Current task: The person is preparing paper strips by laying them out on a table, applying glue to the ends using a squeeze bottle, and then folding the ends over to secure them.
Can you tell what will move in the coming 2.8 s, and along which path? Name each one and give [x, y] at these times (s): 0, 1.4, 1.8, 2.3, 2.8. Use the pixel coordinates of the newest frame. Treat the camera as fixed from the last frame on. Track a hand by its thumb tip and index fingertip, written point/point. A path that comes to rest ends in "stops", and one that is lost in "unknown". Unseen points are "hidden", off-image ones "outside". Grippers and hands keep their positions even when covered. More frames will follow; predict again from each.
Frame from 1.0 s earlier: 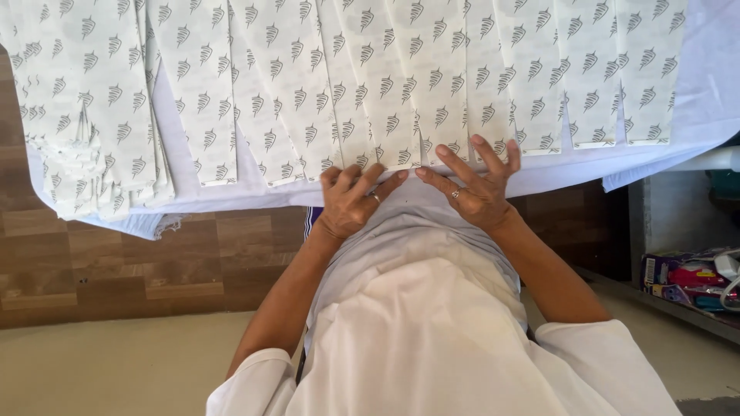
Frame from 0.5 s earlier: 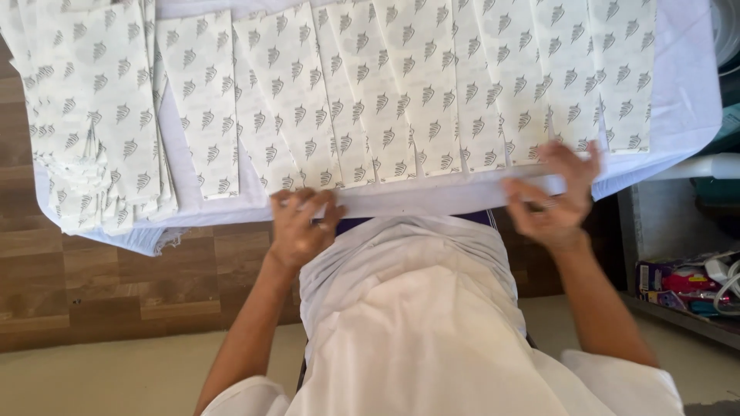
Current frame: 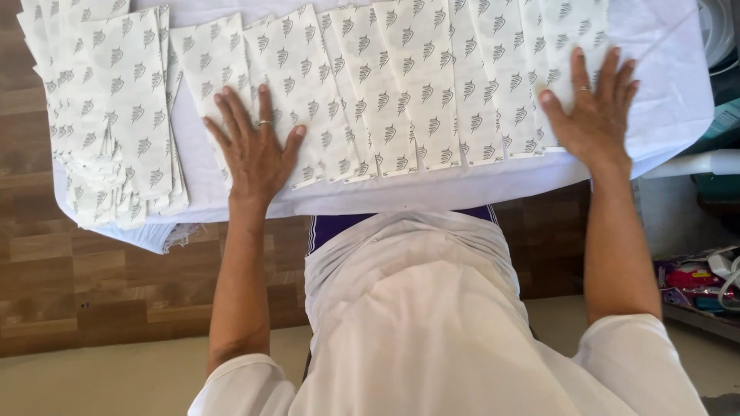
bunch of white leaf-print paper strips: [402, 90] [377, 116] [367, 115] [354, 107] [332, 73]
left hand: [303, 125]/[261, 82] [355, 124]/[305, 96] [361, 128]/[317, 100] [359, 138]/[324, 119] [324, 90]/[322, 76]
right hand: [541, 85]/[582, 43] [413, 108]/[439, 88] [386, 108]/[408, 58] [350, 107]/[388, 80] [363, 105]/[349, 50]

